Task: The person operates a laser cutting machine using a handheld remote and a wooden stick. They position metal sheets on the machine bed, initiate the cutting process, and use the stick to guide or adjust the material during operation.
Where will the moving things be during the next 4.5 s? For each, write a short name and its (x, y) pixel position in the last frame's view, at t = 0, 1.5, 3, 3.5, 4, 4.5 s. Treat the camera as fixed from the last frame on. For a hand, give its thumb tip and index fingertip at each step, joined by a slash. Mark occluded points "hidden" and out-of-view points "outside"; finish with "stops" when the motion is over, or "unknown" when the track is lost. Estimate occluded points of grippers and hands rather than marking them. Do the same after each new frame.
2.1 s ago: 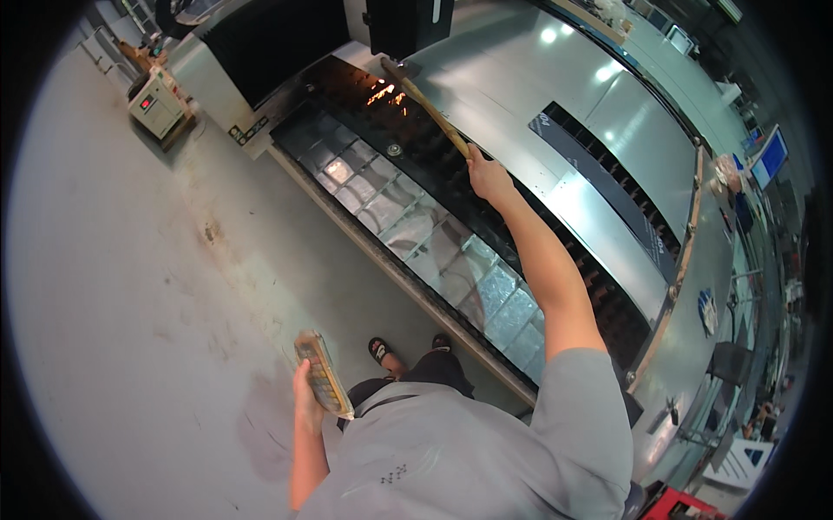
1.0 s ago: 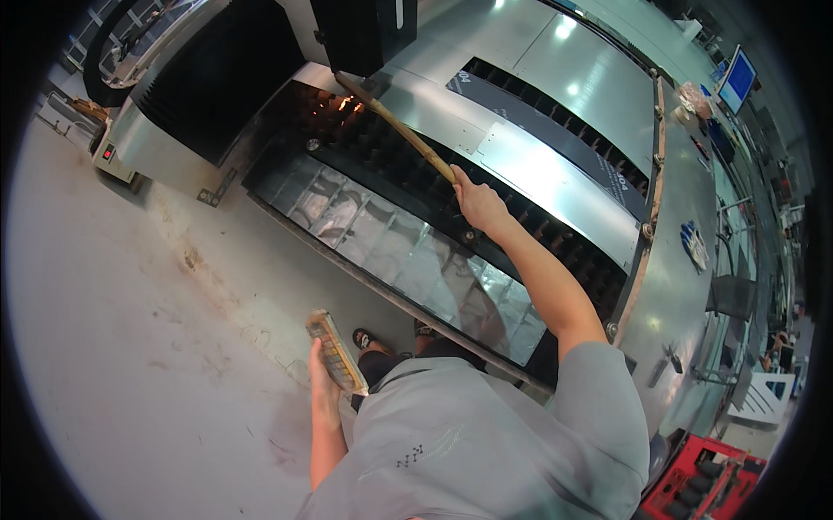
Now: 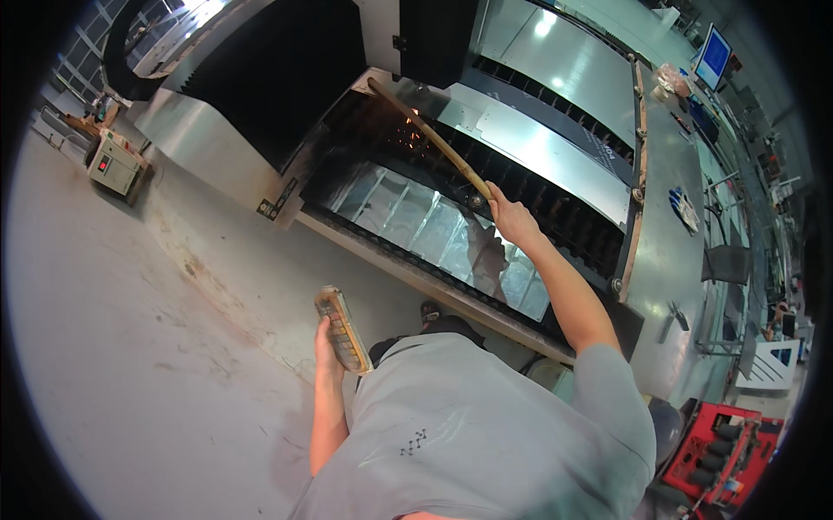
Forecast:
wooden stick: (440, 144) (512, 147) (499, 145) (486, 144) (479, 138) (473, 141)
handheld remote control: (344, 331) (349, 336) (370, 315) (321, 316) (318, 335) (314, 317)
left hand: (324, 317)/(338, 315) (327, 324)/(341, 317) (352, 299)/(365, 296) (308, 301)/(318, 302) (309, 323)/(320, 325) (304, 305)/(313, 306)
right hand: (491, 201)/(490, 181) (548, 202)/(545, 188) (536, 213)/(537, 200) (509, 217)/(514, 204) (500, 211)/(507, 198) (485, 217)/(498, 207)

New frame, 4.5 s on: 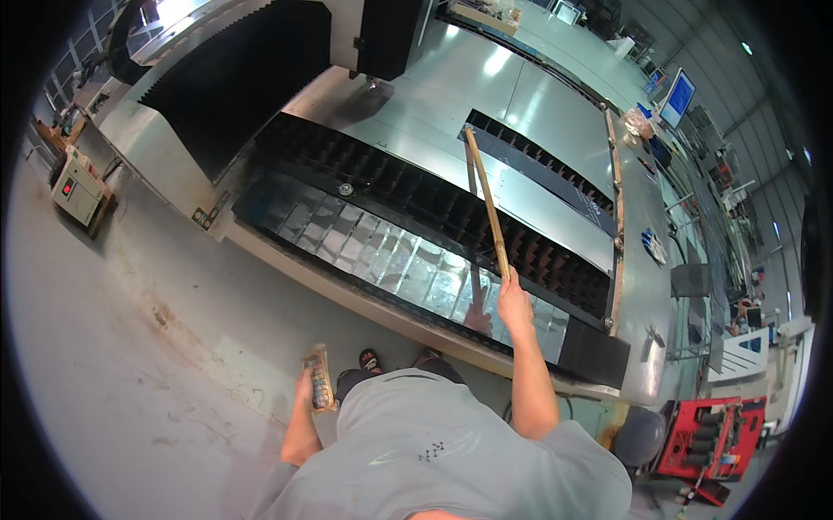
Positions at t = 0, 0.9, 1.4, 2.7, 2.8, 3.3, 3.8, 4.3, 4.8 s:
wooden stick: (491, 207) (488, 202) (489, 203) (496, 209) (500, 208) (503, 224) (540, 226) (552, 228) (549, 228)
handheld remote control: (320, 378) (323, 393) (323, 393) (348, 394) (354, 391) (370, 406) (366, 395) stops
left hand: (310, 367)/(317, 367) (315, 382)/(320, 385) (317, 382)/(322, 385) (338, 385)/(337, 390) (347, 382)/(347, 385) (369, 396)/(368, 402) (364, 389)/(365, 393) (364, 382)/(367, 383) (364, 382)/(368, 384)
right hand: (504, 279)/(511, 268) (504, 274)/(511, 264) (502, 276)/(510, 265) (517, 282)/(520, 269) (522, 281)/(523, 268) (519, 280)/(518, 268) (560, 281)/(551, 253) (563, 267)/(555, 254) (558, 269)/(552, 255)

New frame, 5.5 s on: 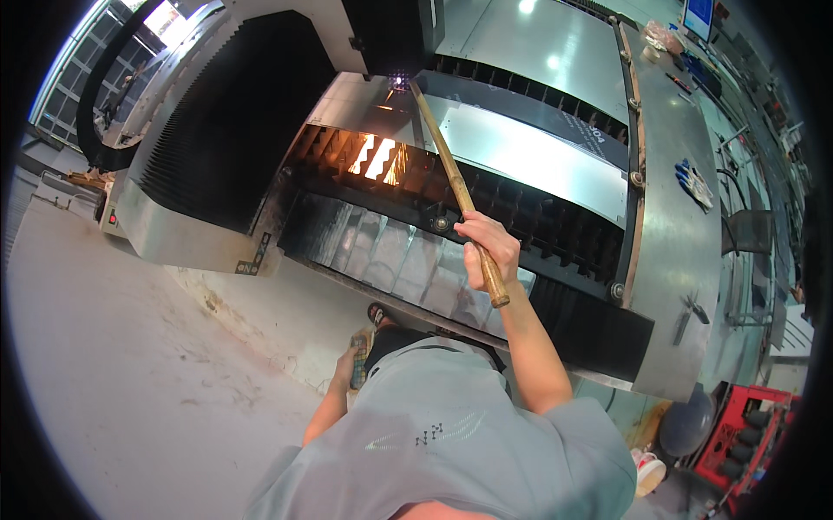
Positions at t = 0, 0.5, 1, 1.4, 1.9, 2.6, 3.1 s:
wooden stick: (457, 183) (460, 180) (460, 178) (465, 177) (472, 176) (451, 174) (452, 174)
right hand: (472, 247)/(463, 227) (479, 244)/(469, 223) (479, 243)/(469, 222) (483, 236)/(475, 218) (498, 231)/(489, 214) (492, 223)/(480, 201) (489, 218)/(478, 197)

